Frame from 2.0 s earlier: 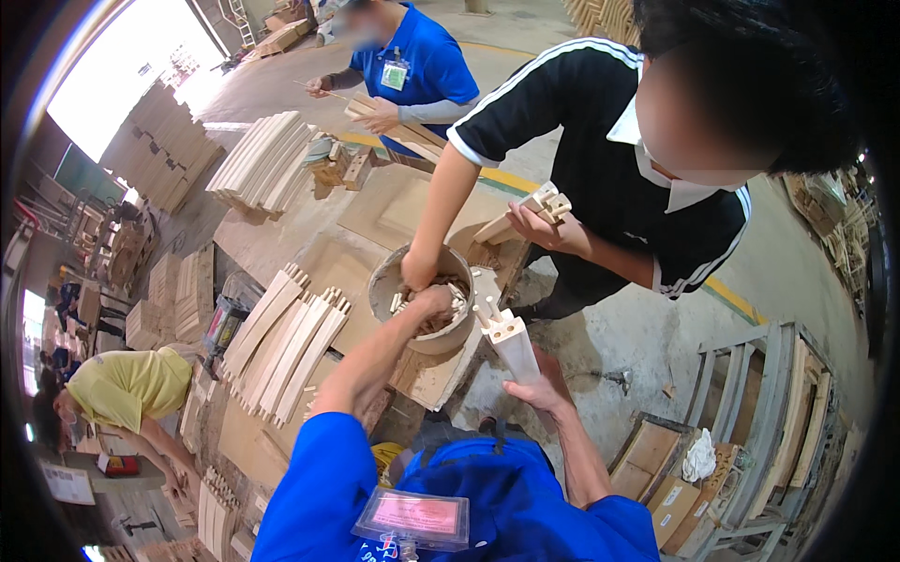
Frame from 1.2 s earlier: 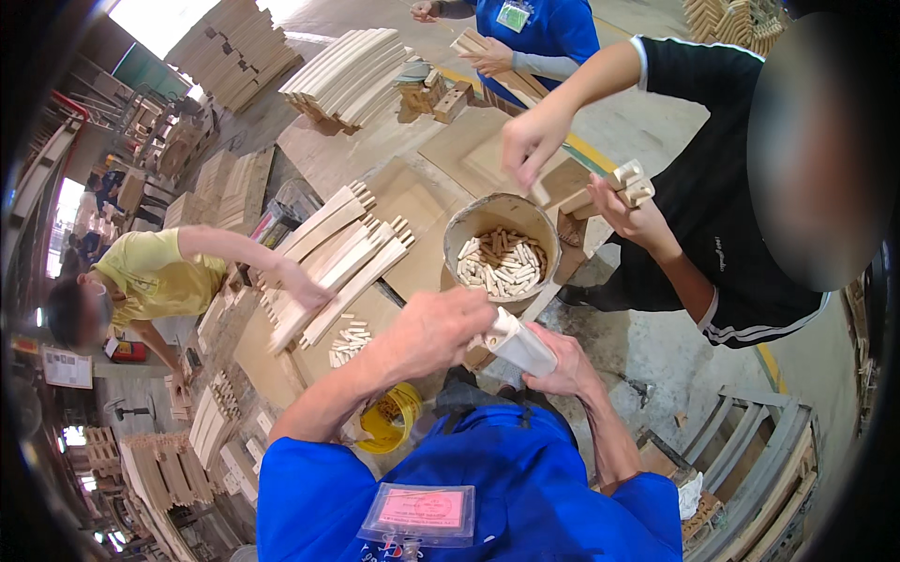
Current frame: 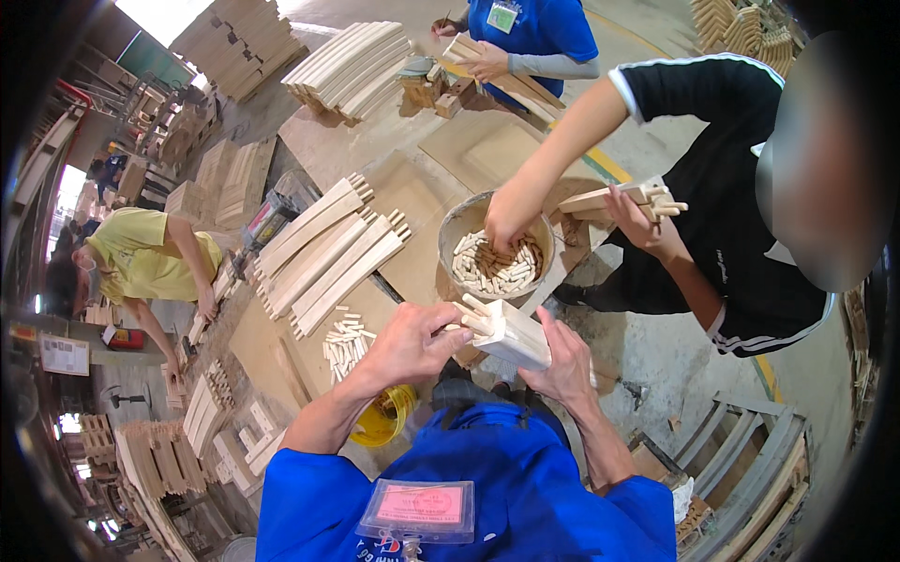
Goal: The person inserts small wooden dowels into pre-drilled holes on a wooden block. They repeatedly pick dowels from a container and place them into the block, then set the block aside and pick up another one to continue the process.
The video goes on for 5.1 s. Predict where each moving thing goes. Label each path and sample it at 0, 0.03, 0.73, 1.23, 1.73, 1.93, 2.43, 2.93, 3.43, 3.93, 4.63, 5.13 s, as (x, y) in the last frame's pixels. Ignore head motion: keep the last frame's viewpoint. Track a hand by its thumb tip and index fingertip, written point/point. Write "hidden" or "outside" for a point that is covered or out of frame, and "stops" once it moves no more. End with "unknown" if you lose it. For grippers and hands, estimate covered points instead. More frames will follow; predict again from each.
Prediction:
pair of drilled wooden blocks: (520, 337) (520, 339) (649, 404) (596, 399) (576, 374) (577, 372) (569, 378) (564, 371) (562, 376) stops
small wooden dowel: hidden hidden hidden hidden (533, 357) (525, 356) (513, 356) hidden hidden hidden hidden hidden
small wooden dowel: hidden hidden hidden hidden hidden hidden hidden (470, 318) (508, 359) (510, 358) hidden hidden
left hand: (466, 334)/(473, 322) (466, 335)/(473, 323) (472, 287)/(477, 278) (481, 275)/(477, 263) (526, 365)/(534, 351) (520, 363)/(520, 358) (510, 358)/(516, 357) (494, 324)/(494, 314) (508, 365)/(514, 354) (510, 364)/(514, 355) (369, 315)/(361, 313) (496, 276)/(496, 268)
right hand: (525, 364)/(540, 307) (526, 363)/(541, 308) (629, 396)/(668, 379) (642, 407)/(631, 392) (628, 362)/(614, 350) (625, 357)/(613, 348) (610, 365)/(601, 360) (604, 364)/(589, 359) (605, 370)/(590, 362) (602, 372)/(586, 365) (608, 376)/(591, 365) (601, 383)/(585, 372)

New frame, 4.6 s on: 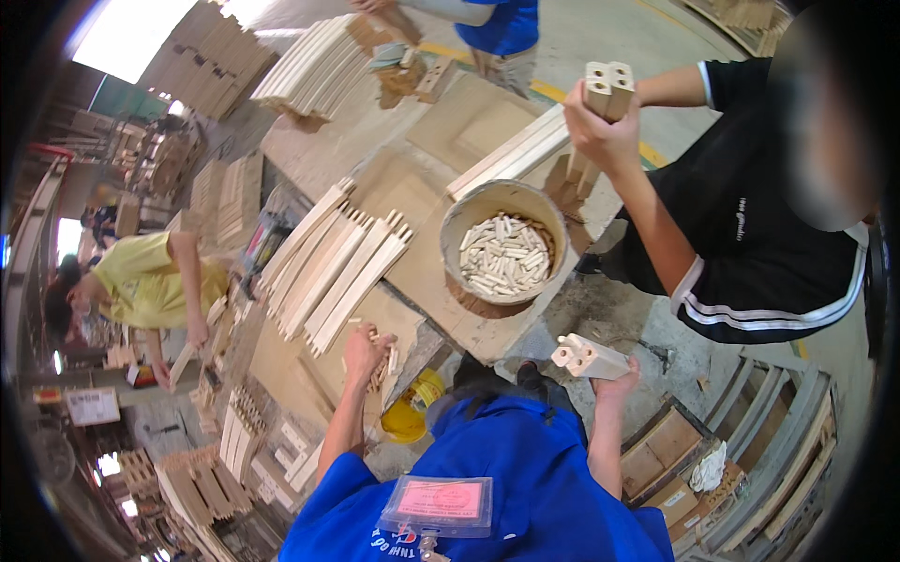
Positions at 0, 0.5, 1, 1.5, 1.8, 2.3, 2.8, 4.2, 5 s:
small wooden dowel: hidden hidden (542, 280) (553, 352) (546, 339) hidden hidden hidden hidden
left hand: (384, 323)/(376, 323) (509, 265)/(509, 256) (528, 289)/(541, 275) (538, 361)/(529, 359) (544, 350)/(535, 355) (532, 283)/(524, 283) (515, 259)/(518, 251) (528, 332)/(523, 328) (528, 362)/(530, 352)

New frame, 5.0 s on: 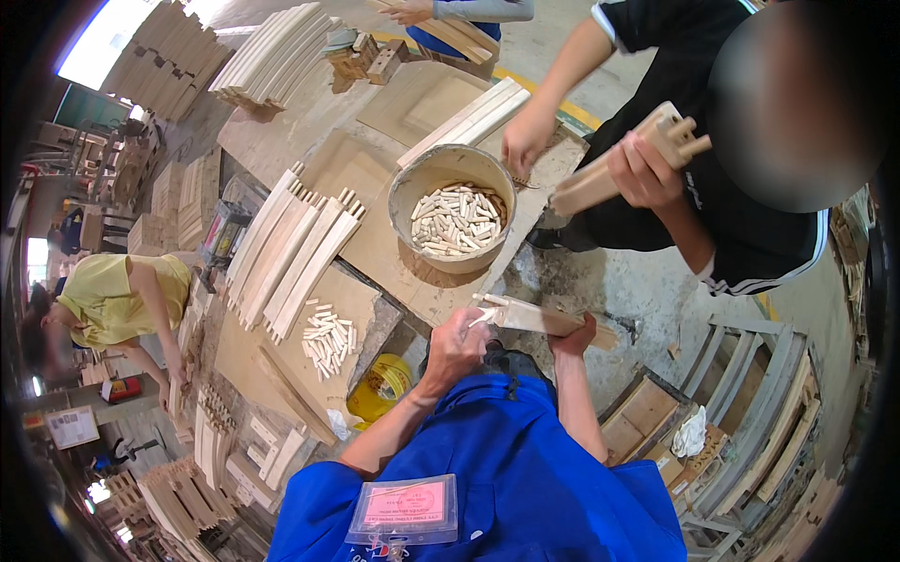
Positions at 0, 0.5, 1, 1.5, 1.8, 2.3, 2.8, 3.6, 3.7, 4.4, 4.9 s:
pair of drilled wooden blocks: (541, 320) (552, 328) (597, 360) (365, 219) (361, 212) (283, 230) (272, 237) (265, 252) stops
pair of drilled wooden blocks: (460, 119) (460, 119) (460, 119) (460, 119) (460, 119) (460, 119) (460, 119) (454, 120) (434, 116) (515, 327) (593, 311)
left hand: (486, 325)/(488, 317) (488, 329)/(491, 328) (401, 355)/(396, 336) (312, 365)/(314, 352) (305, 378)/(305, 365) (296, 293)/(263, 261) (299, 230)/(283, 206) (433, 166)/(432, 141) (416, 161)/(415, 144) (435, 359)/(433, 310) (455, 246)/(455, 241)
right hand: (588, 309)/(572, 297) (597, 314)/(585, 302) (639, 366)/(658, 335) (363, 239)/(373, 199) (356, 230)/(367, 196) (284, 296)/(296, 241) (469, 366)/(498, 344) (525, 432)/(539, 435) (531, 409)/(547, 408) (462, 362)/(497, 286) (545, 335)/(578, 292)

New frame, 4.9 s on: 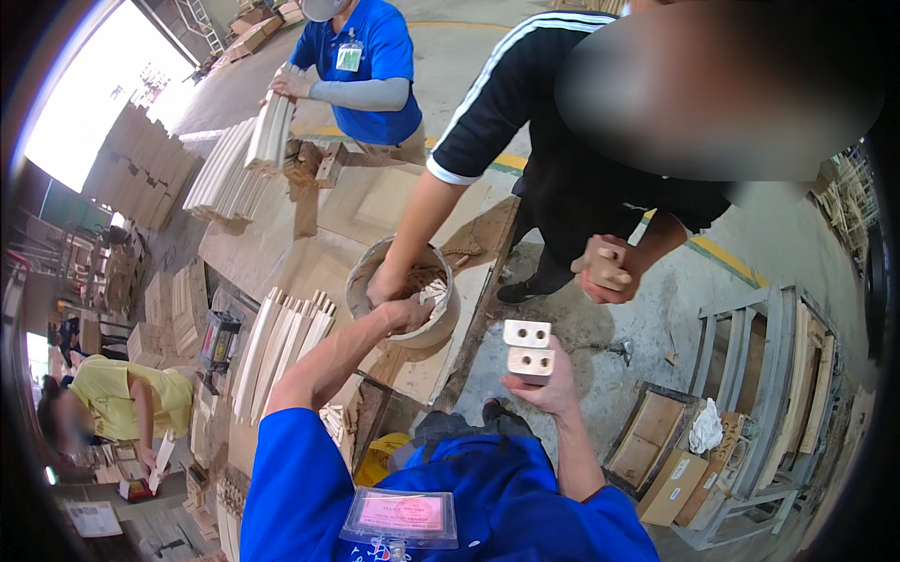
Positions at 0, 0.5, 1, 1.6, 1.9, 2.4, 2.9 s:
pair of drilled wooden blocks: (530, 353) (516, 343) (459, 333) (449, 356) (438, 372) (414, 364) (415, 397)
small wooden dowel: hidden hidden (387, 262) (423, 340) (410, 356) hidden hidden
small wooden dowel: hidden hidden hidden hidden hidden (355, 343) (383, 378)
left hand: (418, 323)/(419, 319) (421, 304)/(422, 302) (382, 266)/(384, 268) (410, 354)/(412, 341) (403, 362)/(409, 350) (360, 350)/(364, 338) (382, 388)/(381, 382)
right hand: (502, 384)/(523, 339) (498, 374)/(513, 333) (468, 368)/(476, 325) (475, 384)/(466, 341) (470, 400)/(457, 356) (454, 398)/(441, 350) (462, 411)/(443, 366)

